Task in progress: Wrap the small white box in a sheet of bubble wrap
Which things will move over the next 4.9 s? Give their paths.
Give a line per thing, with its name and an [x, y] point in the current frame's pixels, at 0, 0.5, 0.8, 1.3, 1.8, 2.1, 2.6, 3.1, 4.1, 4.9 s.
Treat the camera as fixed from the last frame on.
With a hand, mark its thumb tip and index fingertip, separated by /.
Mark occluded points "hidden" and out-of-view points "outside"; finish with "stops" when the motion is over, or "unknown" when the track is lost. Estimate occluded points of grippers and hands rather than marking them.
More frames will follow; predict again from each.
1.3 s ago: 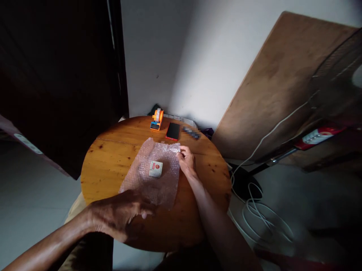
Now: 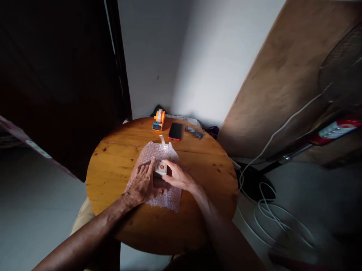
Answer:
small white box: [161, 167] [196, 158] [199, 163] [201, 162] [201, 162] [201, 162] [201, 162] [201, 162] [169, 152] [156, 164]
left hand: [165, 188]/[155, 157] [169, 192]/[163, 167] [168, 192]/[163, 169] [161, 188]/[161, 169] [166, 194]/[162, 167] [158, 182]/[159, 165] [172, 187]/[172, 164] stops
right hand: [165, 176]/[159, 164] [196, 166]/[196, 156] [195, 168]/[195, 158] [165, 184]/[158, 175] [171, 170]/[174, 164] [173, 170]/[173, 165] [174, 169]/[173, 163] [179, 167]/[178, 160] [170, 151]/[171, 150] [158, 169]/[157, 156]

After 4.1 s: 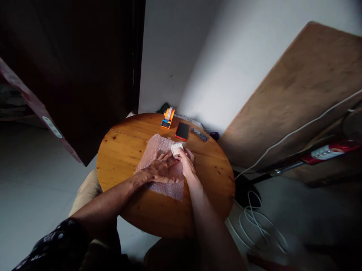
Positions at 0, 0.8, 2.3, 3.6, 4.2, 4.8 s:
small white box: [177, 149] [165, 159] [163, 164] [164, 162] stops
bubble wrap sheet: [162, 166] hidden [163, 168] [168, 155] stops
right hand: [179, 148]/[178, 148] [166, 163]/[166, 151] [162, 167]/[161, 160] [168, 161]/[169, 155] [170, 159]/[170, 161] [171, 158]/[171, 160]

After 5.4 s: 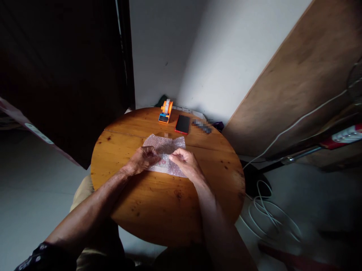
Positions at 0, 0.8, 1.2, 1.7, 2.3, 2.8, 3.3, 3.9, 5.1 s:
left hand: [163, 159]/[156, 160] [162, 159]/[164, 160] [162, 158]/[165, 160] [165, 159]/[166, 160] [165, 158]/[164, 156] [155, 157]/[156, 154] unknown
right hand: [170, 156]/[173, 159] [171, 155]/[172, 157] [175, 154]/[173, 151] [173, 157]/[167, 158] [163, 162]/[162, 161] stops

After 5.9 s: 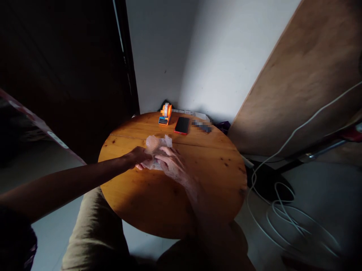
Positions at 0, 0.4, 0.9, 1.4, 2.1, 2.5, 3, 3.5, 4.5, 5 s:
bubble wrap sheet: [157, 152] [159, 151] [161, 151] [162, 150] [157, 152] [157, 151] [159, 151] [163, 151] [168, 155] [167, 153]
left hand: [151, 159]/[152, 159] [156, 157]/[155, 158] [150, 161]/[158, 160] [159, 160]/[157, 159] [150, 157]/[146, 159] [152, 159]/[147, 161] [154, 157]/[153, 158] [155, 160]/[157, 160] [160, 160]/[163, 160] [160, 162]/[165, 158]
right hand: [160, 160]/[153, 160] [159, 160]/[154, 160] [161, 160]/[158, 157] [161, 160]/[159, 151] [161, 160]/[156, 155] [160, 159]/[152, 155] [160, 159]/[154, 157] [162, 161]/[158, 145] [172, 158]/[167, 149] [169, 155]/[166, 151]

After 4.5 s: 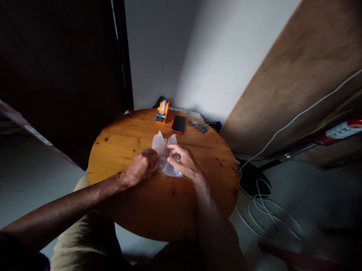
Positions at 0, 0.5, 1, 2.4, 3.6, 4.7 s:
bubble wrap sheet: [166, 155] [165, 153] [165, 154] [166, 153] [162, 152] [158, 150]
right hand: [170, 158]/[165, 149] [167, 155]/[163, 150] [170, 150]/[168, 148] [171, 159]/[167, 155] [165, 154]/[170, 145] [163, 156]/[162, 147]

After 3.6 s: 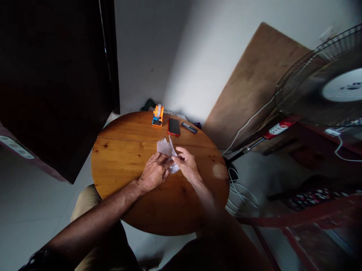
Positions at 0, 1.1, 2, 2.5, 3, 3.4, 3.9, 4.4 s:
bubble wrap sheet: [169, 155] [165, 153] [163, 150] [166, 154] stops
left hand: [167, 168]/[173, 161] [165, 167]/[170, 161] [168, 161]/[166, 160] [166, 165]/[167, 158] [168, 164]/[172, 156] [169, 163]/[173, 158] stops
right hand: [172, 156]/[173, 147] [171, 159]/[167, 151] [170, 168]/[164, 149] [178, 151]/[172, 144] [172, 154]/[164, 148] [174, 149]/[170, 144] [172, 141]/[162, 134] [167, 141]/[158, 139]

